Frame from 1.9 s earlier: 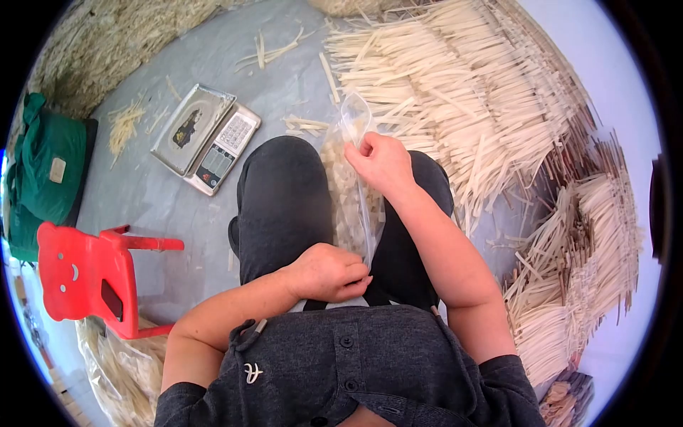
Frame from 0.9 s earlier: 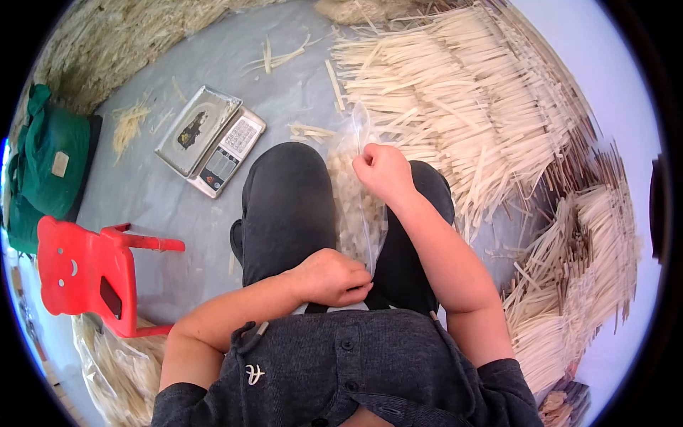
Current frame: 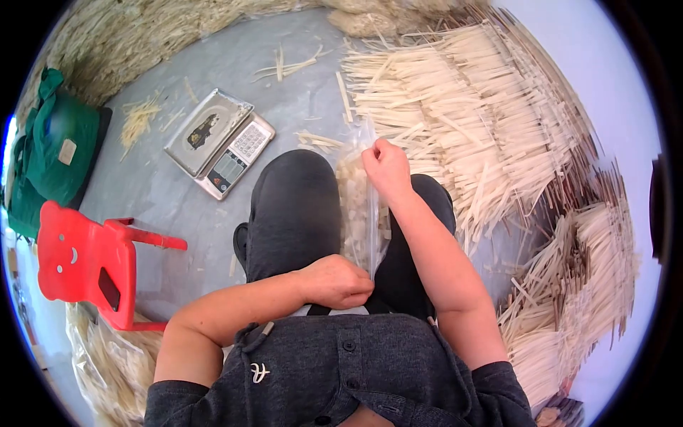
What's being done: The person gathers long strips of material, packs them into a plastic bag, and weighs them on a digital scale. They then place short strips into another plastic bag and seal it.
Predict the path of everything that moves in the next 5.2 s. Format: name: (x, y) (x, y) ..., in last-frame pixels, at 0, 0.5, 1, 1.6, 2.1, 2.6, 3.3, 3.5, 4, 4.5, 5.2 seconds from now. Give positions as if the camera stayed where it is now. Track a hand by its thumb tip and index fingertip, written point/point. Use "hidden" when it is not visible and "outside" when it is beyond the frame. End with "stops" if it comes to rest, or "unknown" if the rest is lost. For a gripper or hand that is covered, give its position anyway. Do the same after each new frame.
clear zip bag of short pale strips: (362, 203) (361, 197) (362, 194) (333, 176) (348, 170) (344, 175) (352, 171) (355, 171) (345, 175) (326, 176) (318, 177)
left hand: (367, 295)/(358, 290) (365, 295)/(357, 291) (326, 261)/(311, 263) (223, 165)/(217, 161) (323, 164)/(320, 159) (327, 159)/(326, 155) (332, 159)/(329, 154) (330, 159)/(327, 154) (334, 162)/(332, 159) (303, 166)/(303, 163) (245, 170)/(245, 166)
right hand: (369, 151)/(374, 157) (370, 118)/(376, 125) (406, 111)/(409, 120) (420, 143)/(421, 150) (407, 136)/(411, 134) (343, 161)/(344, 156) (406, 152)/(409, 149) (413, 155)/(416, 152) (376, 163)/(374, 146) (348, 163)/(348, 160) (351, 156)/(352, 153)

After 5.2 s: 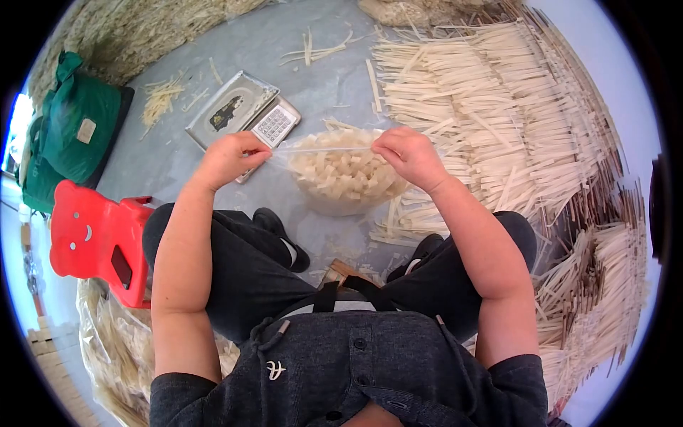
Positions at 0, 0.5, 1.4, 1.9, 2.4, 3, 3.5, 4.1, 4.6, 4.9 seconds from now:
clear zip bag of short pale strips: (341, 170) (348, 169) (362, 168) (361, 171) (348, 171) (346, 170) (356, 173) (351, 177) (352, 176) (363, 172)
left hand: (265, 158)/(265, 153) (316, 149)/(314, 136) (334, 150)/(333, 146) (328, 154)/(329, 149) (278, 146)/(272, 158) (279, 157)/(269, 160) (330, 169)/(332, 158) (332, 160)/(333, 155) stops
right hand: (378, 150)/(380, 147) (374, 152)/(374, 149) (411, 154)/(414, 151) (454, 158)/(454, 154) (420, 153)/(422, 158) (421, 158)/(423, 164) (396, 168)/(394, 158) (351, 164)/(353, 158) (370, 164)/(369, 158) (418, 164)/(422, 159)

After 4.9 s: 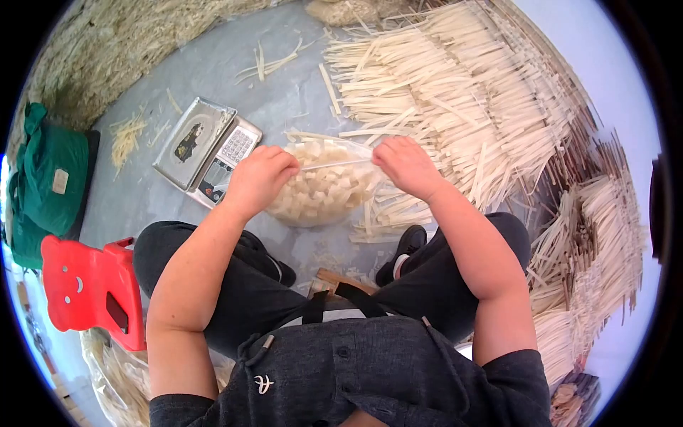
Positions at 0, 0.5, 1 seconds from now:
clear zip bag of short pale strips: (323, 181) (310, 182) (305, 183)
left hand: (294, 171)/(291, 167) (241, 173)/(240, 166) (242, 179)/(240, 183)
right hand: (378, 162)/(381, 156) (397, 159)/(402, 156) (386, 156)/(388, 160)

